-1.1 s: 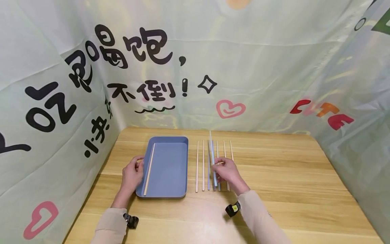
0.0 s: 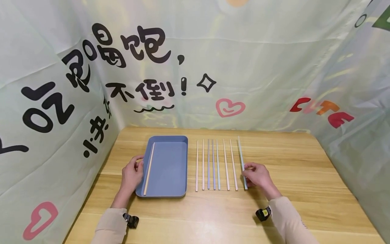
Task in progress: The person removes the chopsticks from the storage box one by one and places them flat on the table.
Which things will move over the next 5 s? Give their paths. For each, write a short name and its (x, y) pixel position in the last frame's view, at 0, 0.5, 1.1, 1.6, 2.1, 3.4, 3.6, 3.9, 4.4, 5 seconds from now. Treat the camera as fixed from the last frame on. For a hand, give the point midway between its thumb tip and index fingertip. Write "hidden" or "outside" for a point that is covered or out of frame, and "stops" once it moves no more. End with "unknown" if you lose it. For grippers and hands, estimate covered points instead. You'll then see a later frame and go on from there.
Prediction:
right hand: (247, 172) (246, 174) (246, 175) (234, 168) (208, 162) (156, 177) (155, 178) (152, 180) stops

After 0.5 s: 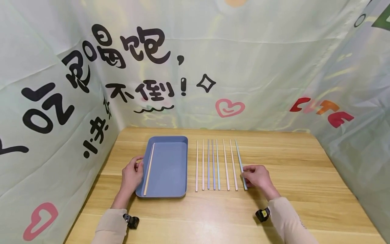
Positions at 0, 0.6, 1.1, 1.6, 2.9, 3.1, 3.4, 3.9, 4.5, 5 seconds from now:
right hand: (246, 174) (246, 175) (234, 168) (208, 162) (156, 177) (155, 178) (152, 180) stops

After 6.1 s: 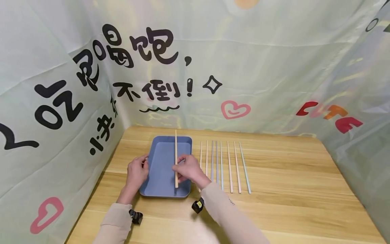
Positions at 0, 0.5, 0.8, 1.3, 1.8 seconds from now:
pale orange chopstick: (176, 159) (194, 156) (212, 157) (237, 161) (252, 166)
right hand: (177, 168) (197, 165) (214, 165) (241, 167) (257, 174)

